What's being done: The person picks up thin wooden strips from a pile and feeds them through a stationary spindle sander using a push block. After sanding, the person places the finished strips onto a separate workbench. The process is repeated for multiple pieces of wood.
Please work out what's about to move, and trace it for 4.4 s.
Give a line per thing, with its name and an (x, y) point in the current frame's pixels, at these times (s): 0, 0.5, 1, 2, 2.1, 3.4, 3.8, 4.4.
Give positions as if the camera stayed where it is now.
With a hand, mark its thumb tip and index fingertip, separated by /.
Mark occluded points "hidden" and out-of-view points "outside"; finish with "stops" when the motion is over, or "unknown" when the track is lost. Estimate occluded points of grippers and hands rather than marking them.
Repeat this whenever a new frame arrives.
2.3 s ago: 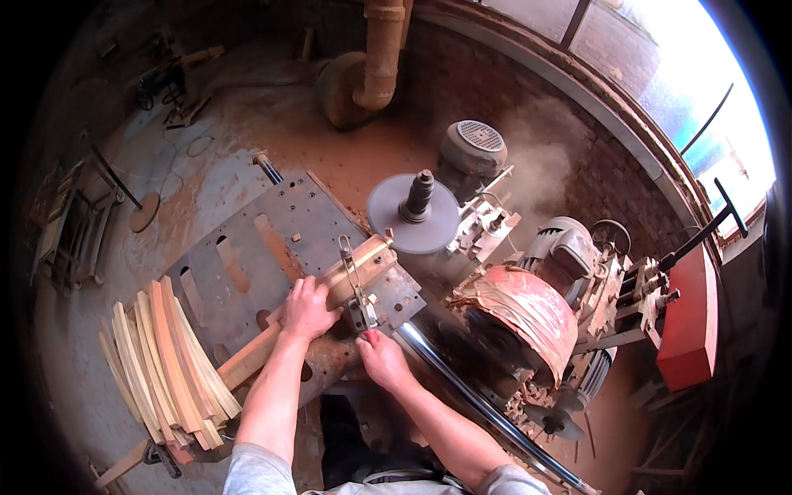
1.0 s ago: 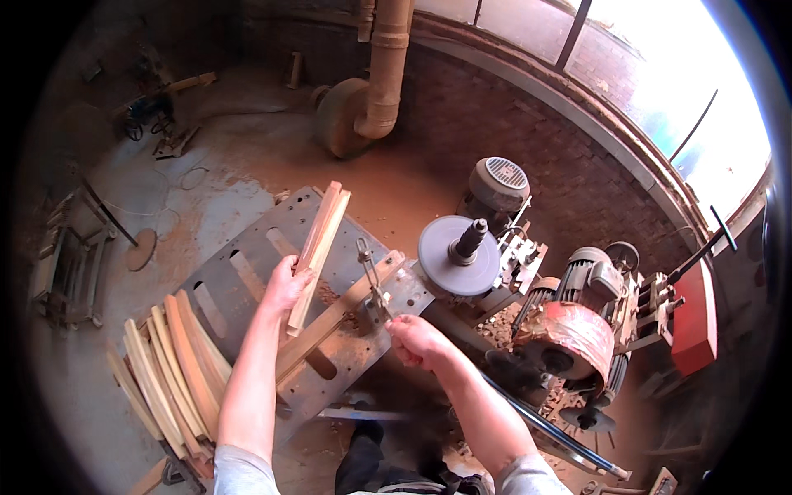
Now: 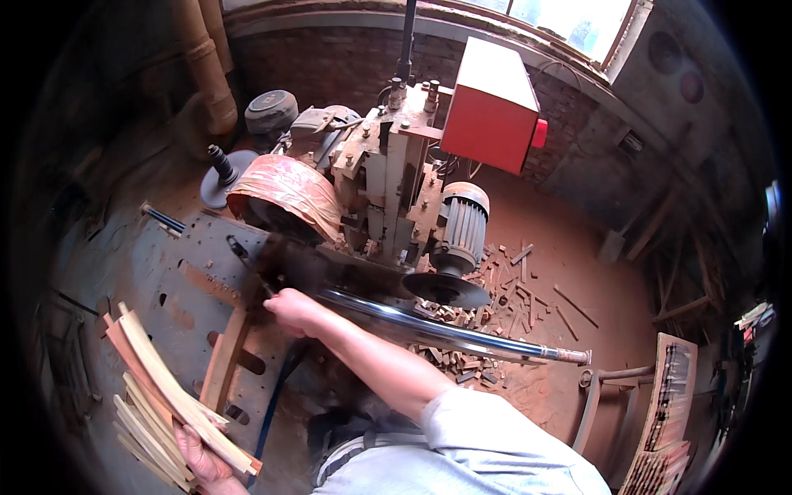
slotted metal sliding table: (198, 316) (352, 426) (528, 450) (600, 433) stops
red-handled toggle clamp: (257, 275) (406, 326) (510, 355) (554, 377) (577, 388) stops
pale curved wooden strip: (177, 396) (353, 453) (478, 438) (526, 423) (552, 406) (687, 407) (684, 405) hidden
reddish curved wooden strip: (155, 390) (329, 460) (474, 452) (524, 423) (551, 404) (598, 338) (585, 388) (574, 419)
left hand: (187, 422)/(181, 399) outside/(355, 477) (510, 473)/(486, 459) (548, 452)/(531, 435) (572, 435)/(557, 420) (608, 374)/(583, 373) (596, 390)/(585, 391) (599, 436)/(597, 421)
right hand: (272, 304)/(281, 317) (419, 344)/(428, 350) (521, 374)/(522, 375) (561, 393)/(561, 378) (587, 408)/(579, 395) (695, 397)/(699, 402) (694, 391)/(695, 394) (619, 430)/(613, 418)

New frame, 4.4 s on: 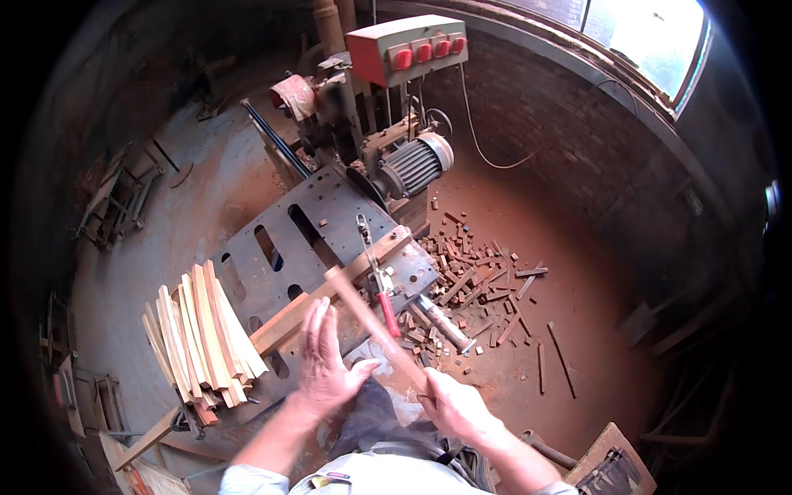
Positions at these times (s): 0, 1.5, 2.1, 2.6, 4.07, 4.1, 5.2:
slotted metal sliding table: (309, 272) (309, 272) (309, 272) (309, 272) (309, 272) (309, 272) (287, 220)
red-handled toggle clamp: (377, 278) (371, 264) (374, 265) (377, 276) (393, 284) (393, 284) (382, 289)
reddish curved wooden strip: (381, 337) (362, 274) (344, 286) (344, 286) (365, 272) (364, 274) (365, 267)
tan curved wooden strip: hidden (216, 339) (212, 330) (284, 282) (373, 270) (373, 271) (363, 266)
left hand: (372, 361)/(357, 317) (352, 272)/(355, 275) (203, 338)/(203, 341) (257, 296)/(262, 302) (341, 270)/(343, 269) (342, 270)/(345, 269) (355, 298)/(346, 269)
right hand: (421, 401)/(424, 379) (391, 318)/(405, 307) (389, 311)/(403, 291) (378, 316)/(390, 305) (425, 226)/(429, 220) (426, 227)/(429, 222) (374, 321)/(387, 319)

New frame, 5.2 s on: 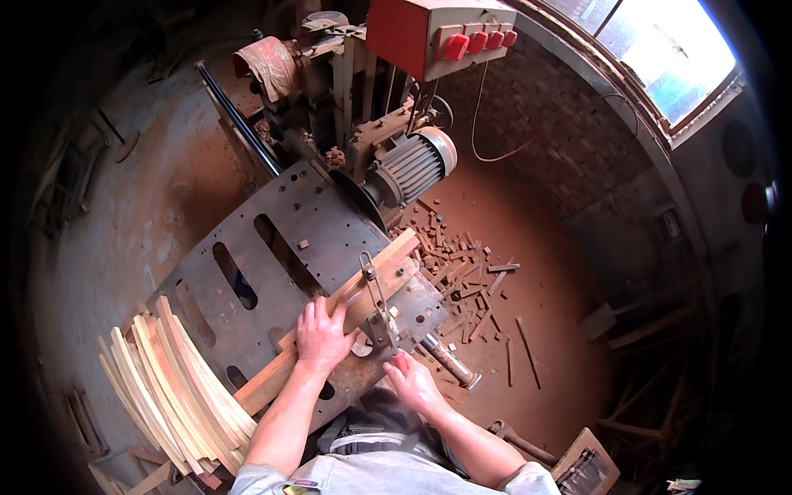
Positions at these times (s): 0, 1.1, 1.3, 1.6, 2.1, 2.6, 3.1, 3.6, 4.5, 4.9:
slotted metal sliding table: (285, 291) (277, 287) (278, 287) (274, 292) (243, 296) (207, 276) (182, 249) (164, 231) (120, 211) (123, 232)
red-handled toggle clamp: (385, 319) (376, 299) (376, 295) (376, 287) (362, 277) (314, 257) (260, 233) (237, 211) (195, 189) (201, 194)
reddish curved wooden strip: (361, 291) (349, 283) (347, 282) (344, 279) (320, 274) (285, 242) (239, 217) (217, 199) (184, 169) (149, 216)
tan curved wooden strip: (355, 282) (338, 267) (336, 265) (332, 260) (312, 254) (278, 227) (233, 208) (216, 193) (190, 166) (152, 215)
left hand: (355, 332)/(342, 300) (349, 316)/(338, 291) (346, 314)/(335, 290) (346, 308)/(334, 286) (330, 302)/(315, 278) (284, 280)/(269, 257) (240, 253)/(224, 230) (217, 232)/(202, 210) (171, 183)/(170, 179) (133, 240)/(139, 232)
right hand: (385, 365)/(394, 355) (381, 349)/(384, 338) (380, 344)/(382, 333) (382, 335)/(384, 333) (370, 328)/(378, 328) (321, 303)/(334, 308) (264, 274)/(272, 270) (236, 251)/(246, 248) (190, 217)/(199, 218) (201, 221)/(209, 228)

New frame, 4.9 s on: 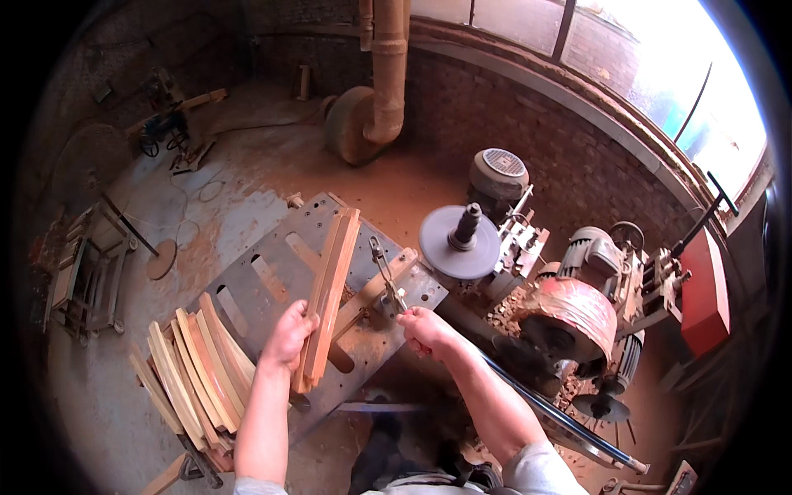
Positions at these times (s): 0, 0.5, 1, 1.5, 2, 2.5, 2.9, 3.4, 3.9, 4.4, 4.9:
slotted metal sliding table: (303, 303) (352, 353) (435, 426) (512, 465) (546, 485) (560, 491) stops
red-handled toggle clamp: (392, 291) (466, 345) (551, 413) (609, 447) (629, 466) hidden hidden hidden hidden (638, 470) (638, 470)
reddish curved wooden strip: (333, 297) (374, 467) outside outside outside (676, 458) hidden hidden hidden hidden hidden
tan curved wooden strip: (319, 295) (409, 491) outside hidden hidden hidden (699, 450) (700, 451) (702, 453) hidden outside
left hand: (315, 316)/(317, 309) outside/(359, 479) outside outside outside (666, 473)/(668, 463) (663, 466)/(664, 454) (658, 461)/(653, 455) (671, 468)/(667, 468) outside/(664, 490) outside
right hand: (396, 317)/(409, 325) (462, 370)/(473, 381) (551, 432)/(557, 437) (615, 463)/(615, 463) (634, 479)/(632, 478) (678, 468)/(671, 463) unknown

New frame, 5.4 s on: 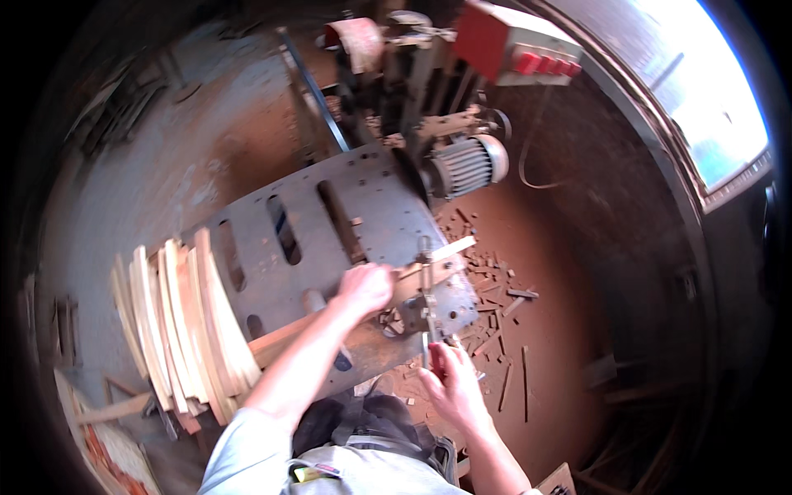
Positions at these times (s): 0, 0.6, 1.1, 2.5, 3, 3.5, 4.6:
tan curved wooden strip: (402, 272) (385, 277) (385, 284) stops
light curved wooden strip: hidden (218, 308) (218, 308) (284, 265) (324, 262) (376, 279) (394, 272)
left hand: (385, 279)/(387, 281) (384, 284)/(392, 283) (364, 227)/(359, 224) (282, 268)/(298, 266) (300, 268)/(273, 212) (306, 310)/(301, 289) (376, 282)/(377, 282)
right hand: (423, 371)/(436, 347) (427, 367)/(447, 340) (432, 368)/(448, 343) (381, 372)/(396, 329) (378, 356)/(392, 335) (459, 289)/(471, 245) (487, 286)/(486, 279)

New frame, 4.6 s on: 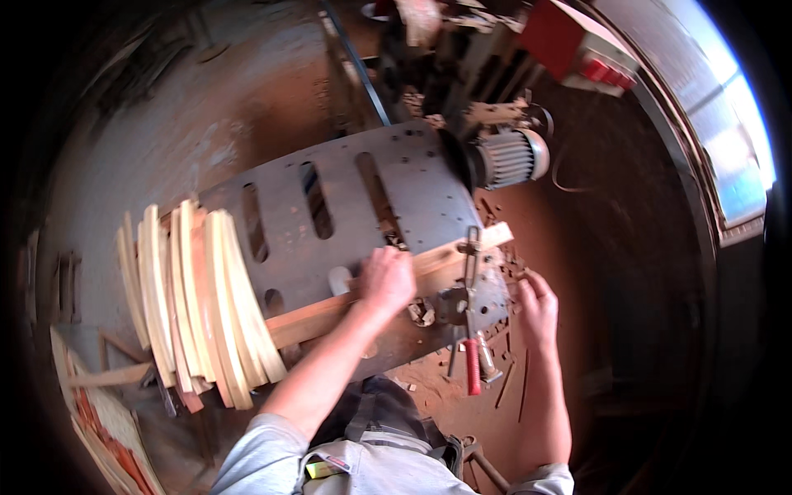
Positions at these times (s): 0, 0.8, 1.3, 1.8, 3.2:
slotted metal sliding table: (344, 250) (344, 250) (344, 250) (355, 237) (336, 216)
red-handled toggle clamp: (470, 309) (470, 309) (467, 307) (458, 298) (449, 281)
tan curved wooden strip: (427, 269) (439, 267) (442, 271) (462, 268) (445, 276)
light curved wooden strip: (427, 257) (432, 257) (432, 256) (433, 249) (420, 230)
left hand: (406, 266)/(407, 266) (422, 274)/(413, 255) (425, 299)/(418, 261) (415, 296)/(416, 263) (407, 270)/(407, 245)
right hand: (521, 286)/(520, 277) (508, 249)/(518, 242) (450, 340)/(453, 340) (436, 335)/(436, 332) (430, 309)/(426, 307)

